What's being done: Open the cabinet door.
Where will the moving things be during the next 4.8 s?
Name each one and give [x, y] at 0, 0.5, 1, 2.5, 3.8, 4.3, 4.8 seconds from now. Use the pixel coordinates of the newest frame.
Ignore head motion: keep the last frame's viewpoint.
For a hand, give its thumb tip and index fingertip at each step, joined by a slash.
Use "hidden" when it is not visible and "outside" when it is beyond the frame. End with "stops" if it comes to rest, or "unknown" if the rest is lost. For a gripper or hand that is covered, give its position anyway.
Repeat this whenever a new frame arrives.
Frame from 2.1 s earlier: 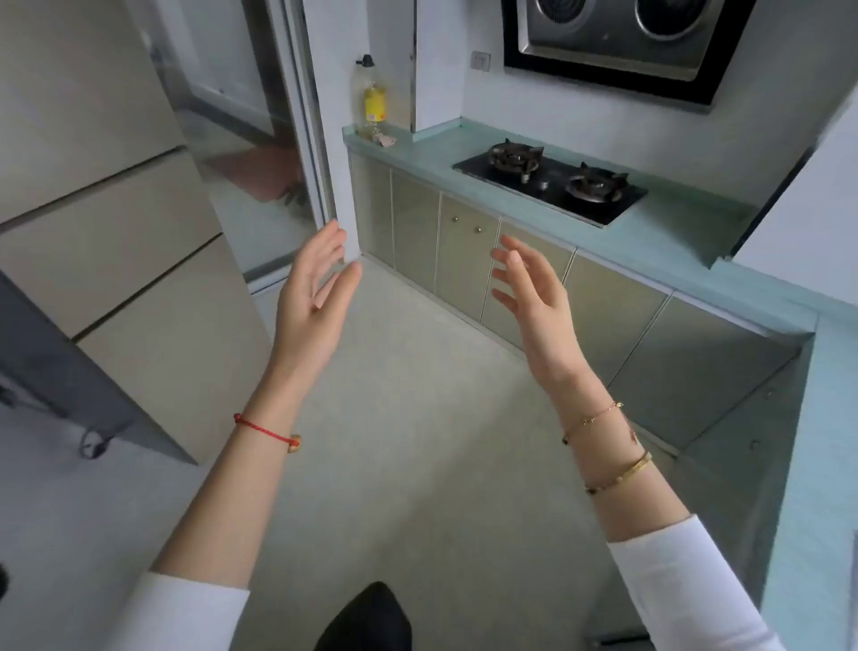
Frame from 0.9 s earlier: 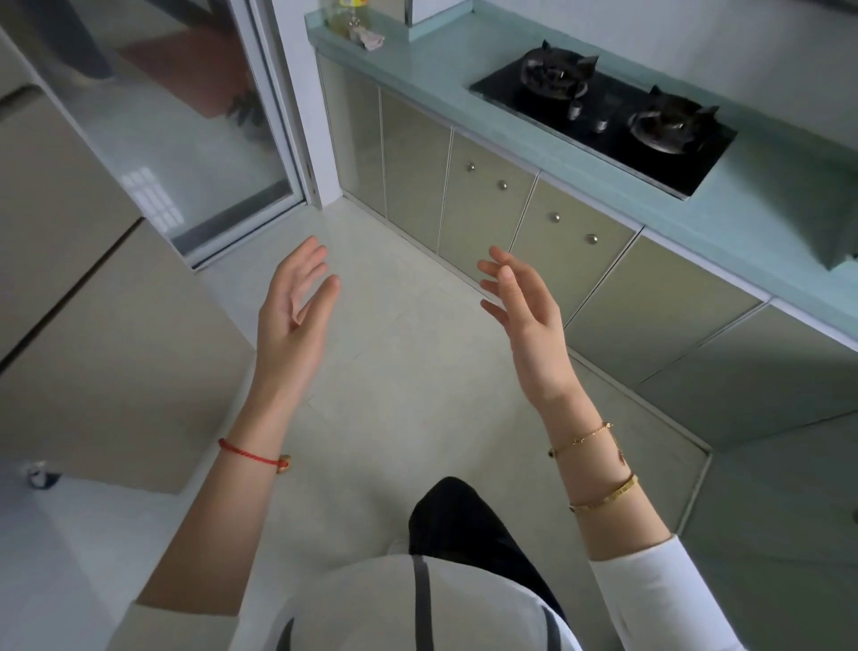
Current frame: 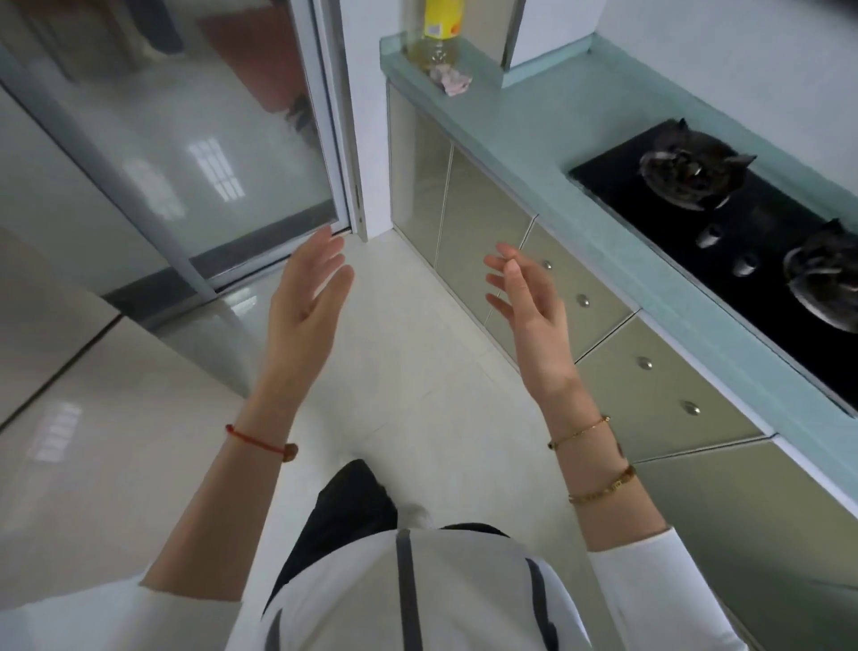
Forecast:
olive cabinet door: [417, 177] [417, 177] [417, 177] [417, 177] [428, 175] [417, 181] [391, 186]
left hand: [345, 268]/[332, 231] [312, 105]/[307, 82] [353, 44]/[356, 30] [377, 62]/[387, 56] [435, 129]/[439, 125] [413, 136]/[419, 130] [367, 146]/[370, 131]
right hand: [509, 266]/[498, 249] [432, 117]/[429, 111] [440, 70]/[442, 70] [423, 89]/[433, 90] [446, 143]/[454, 139] [432, 145]/[437, 139] [377, 144]/[378, 142]

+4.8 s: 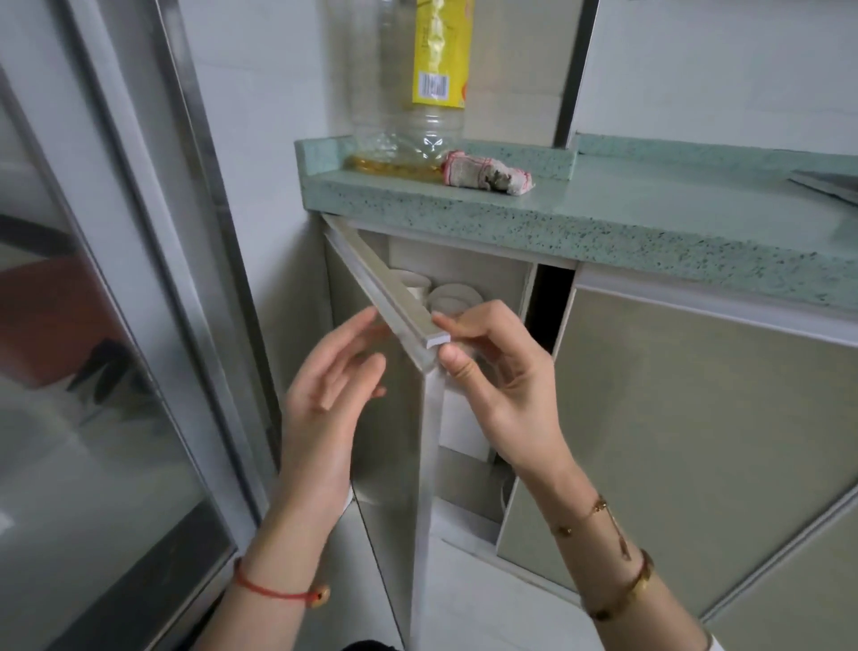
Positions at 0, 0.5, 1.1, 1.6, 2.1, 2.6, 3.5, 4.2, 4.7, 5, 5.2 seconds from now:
olive cabinet door: [386, 436] [253, 456] [238, 416] [278, 490] stops
olive cabinet door: [677, 450] [677, 450] [677, 450] [677, 450] [677, 450] [686, 475] [798, 599] outside outside outside outside
left hand: [379, 361]/[373, 314] [155, 437]/[105, 397] [111, 424]/[37, 371] [355, 390]/[354, 361] [588, 328]/[564, 291] [576, 342]/[580, 319] outside unknown
right hand: [442, 340]/[442, 333] [126, 374]/[118, 342] [59, 356]/[34, 300] [385, 349]/[378, 317] [611, 328]/[624, 289] [605, 319]/[621, 283] outside unknown

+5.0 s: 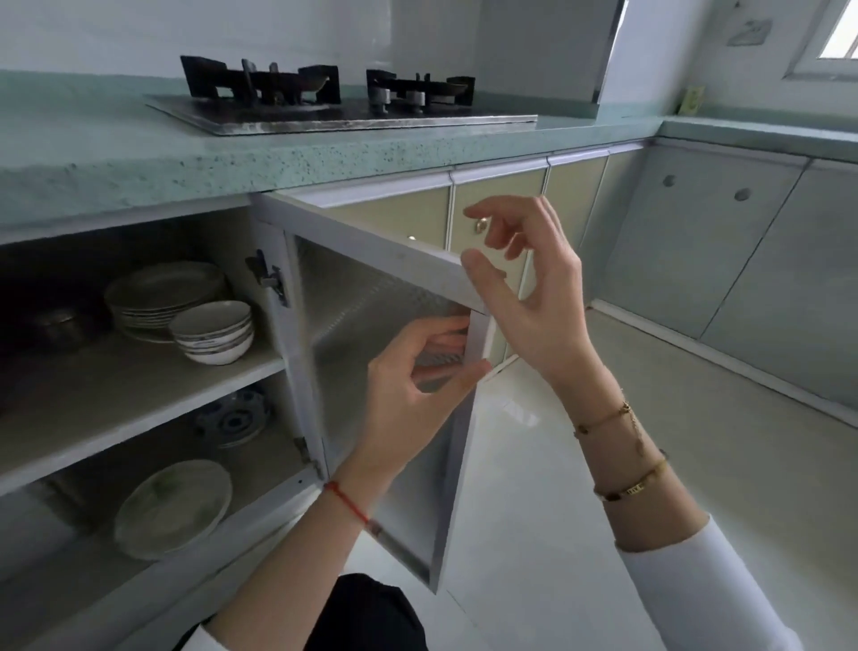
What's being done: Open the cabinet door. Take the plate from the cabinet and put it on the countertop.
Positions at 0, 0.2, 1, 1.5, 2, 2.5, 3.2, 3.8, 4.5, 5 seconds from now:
olive cabinet door: [375, 383] [373, 378] [357, 275] stops
white plate with green leaf pattern: [173, 507] [173, 507] [173, 507] [173, 507] [173, 507] [179, 505] [177, 515] [145, 532] outside hidden
left hand: [485, 360]/[465, 323] [440, 358]/[461, 343] [108, 448]/[122, 414] [77, 534]/[78, 519] [112, 571]/[110, 555] [134, 543]/[121, 536] [128, 551]/[113, 548] [65, 580]/[50, 570] outside unknown
right hand: [471, 250]/[473, 223] [379, 249]/[375, 227] [166, 382]/[162, 368] [190, 467]/[192, 460] [217, 485]/[220, 473] [232, 488]/[234, 476] [231, 493]/[234, 480] [222, 508]/[219, 486] [227, 401]/[215, 359] outside

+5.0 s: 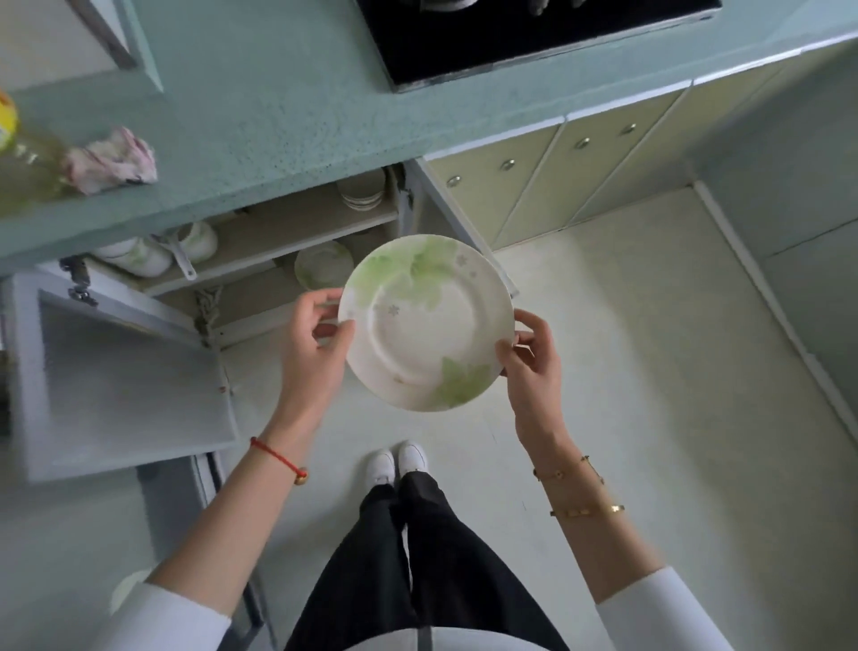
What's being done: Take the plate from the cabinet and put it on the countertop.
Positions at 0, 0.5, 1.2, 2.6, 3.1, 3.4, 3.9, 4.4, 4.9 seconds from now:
white plate with green leaf pattern: [426, 322] [576, 351] outside outside outside outside outside outside outside
left hand: [352, 324]/[346, 297] [490, 312]/[497, 278] outside outside outside outside outside outside outside
right hand: [502, 346]/[504, 316] [648, 413]/[669, 378] outside outside outside outside outside outside outside

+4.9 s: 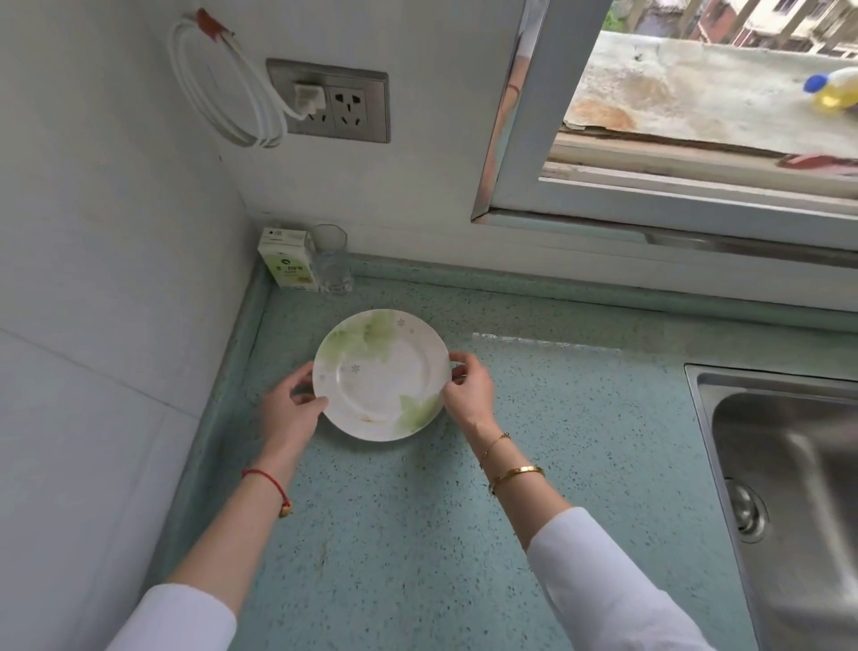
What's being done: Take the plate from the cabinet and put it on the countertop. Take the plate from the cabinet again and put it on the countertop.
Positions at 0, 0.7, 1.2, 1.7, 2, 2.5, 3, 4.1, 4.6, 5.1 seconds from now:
left hand: [325, 405]/[314, 363] [312, 421]/[292, 385] [338, 601]/[304, 563] outside unknown
right hand: [451, 387]/[449, 359] [471, 389]/[472, 367] [509, 517]/[492, 476] outside unknown

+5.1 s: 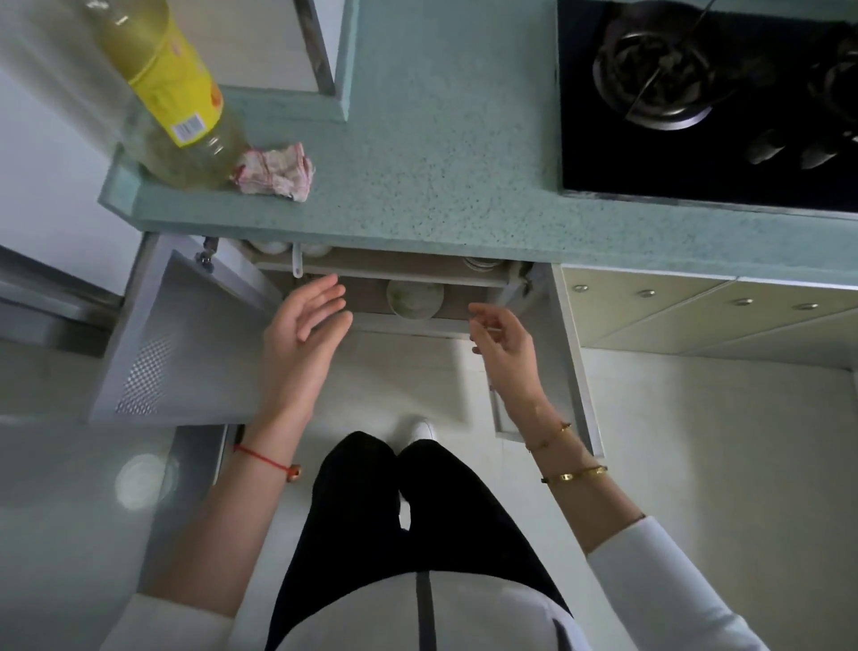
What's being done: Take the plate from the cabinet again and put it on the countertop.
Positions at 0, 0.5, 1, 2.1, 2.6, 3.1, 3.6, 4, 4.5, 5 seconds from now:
white plate with green leaf pattern: [416, 297] [416, 297] [416, 297] [414, 299] [412, 319] [417, 343] [460, 333] [675, 410] outside outside
left hand: [348, 312]/[337, 278] [371, 316]/[369, 297] [383, 310]/[380, 301] [389, 303]/[392, 296] [381, 319]/[380, 307] [378, 342]/[377, 323] [394, 315]/[402, 283] [592, 348]/[628, 307] outside outside
right hand: [475, 325]/[470, 310] [440, 325]/[437, 318] [437, 312]/[437, 310] [440, 302]/[440, 301] [441, 325]/[444, 315] [453, 358]/[457, 345] [523, 371]/[535, 353] [752, 499]/[789, 483] outside outside

